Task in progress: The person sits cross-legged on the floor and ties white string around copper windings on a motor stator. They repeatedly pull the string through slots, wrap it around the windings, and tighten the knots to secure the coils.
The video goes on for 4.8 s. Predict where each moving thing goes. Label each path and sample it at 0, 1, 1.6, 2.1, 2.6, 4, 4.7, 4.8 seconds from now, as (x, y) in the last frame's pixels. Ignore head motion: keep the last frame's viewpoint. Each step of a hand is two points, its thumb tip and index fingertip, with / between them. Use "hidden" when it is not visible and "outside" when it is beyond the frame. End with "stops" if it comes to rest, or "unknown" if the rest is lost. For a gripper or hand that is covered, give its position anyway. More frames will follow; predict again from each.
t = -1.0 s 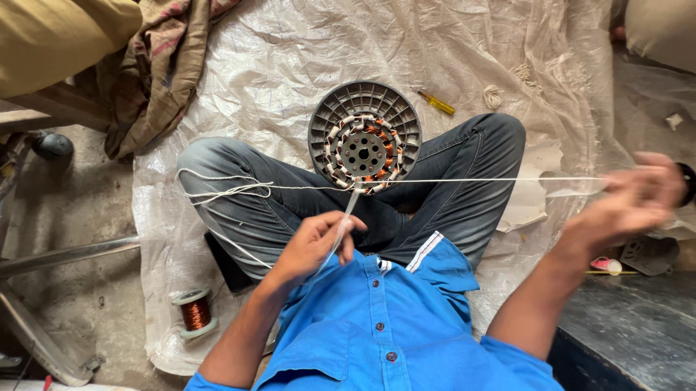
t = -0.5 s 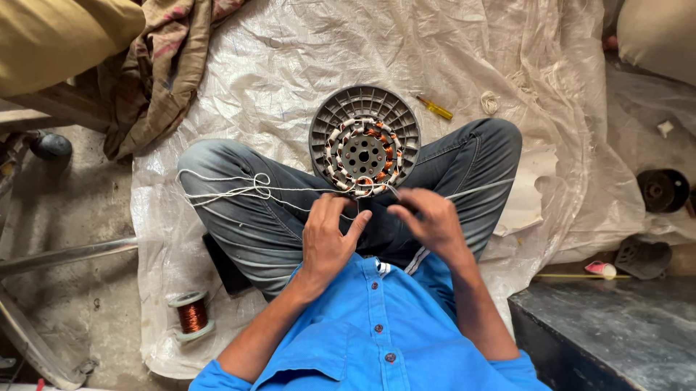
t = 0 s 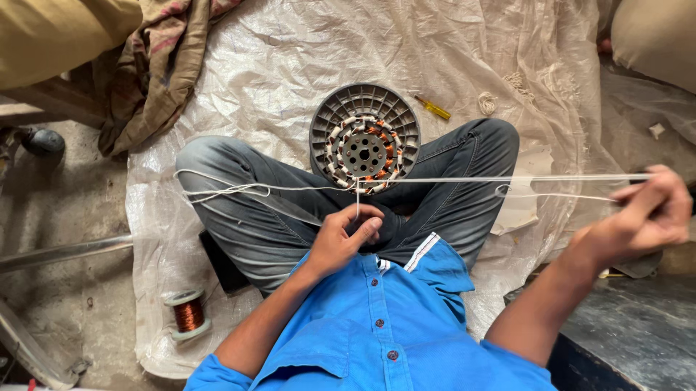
white string: (435, 180) (363, 189) (408, 188) (443, 197) (427, 196) (366, 158) (376, 185) (383, 188)
left hand: (378, 223)/(379, 217) (371, 224)/(366, 217) (373, 228)/(370, 220) (360, 230)/(365, 227) (373, 214)/(388, 218) (361, 197)/(356, 182) (364, 204)/(360, 176) (365, 204)/(360, 177)
right hand: (625, 184)/(620, 183) (430, 209)/(436, 192) (474, 190)/(497, 168) (627, 176)/(618, 171) (366, 216)/(366, 199) (367, 163)/(372, 159) (395, 185)/(415, 160) (397, 204)/(413, 180)

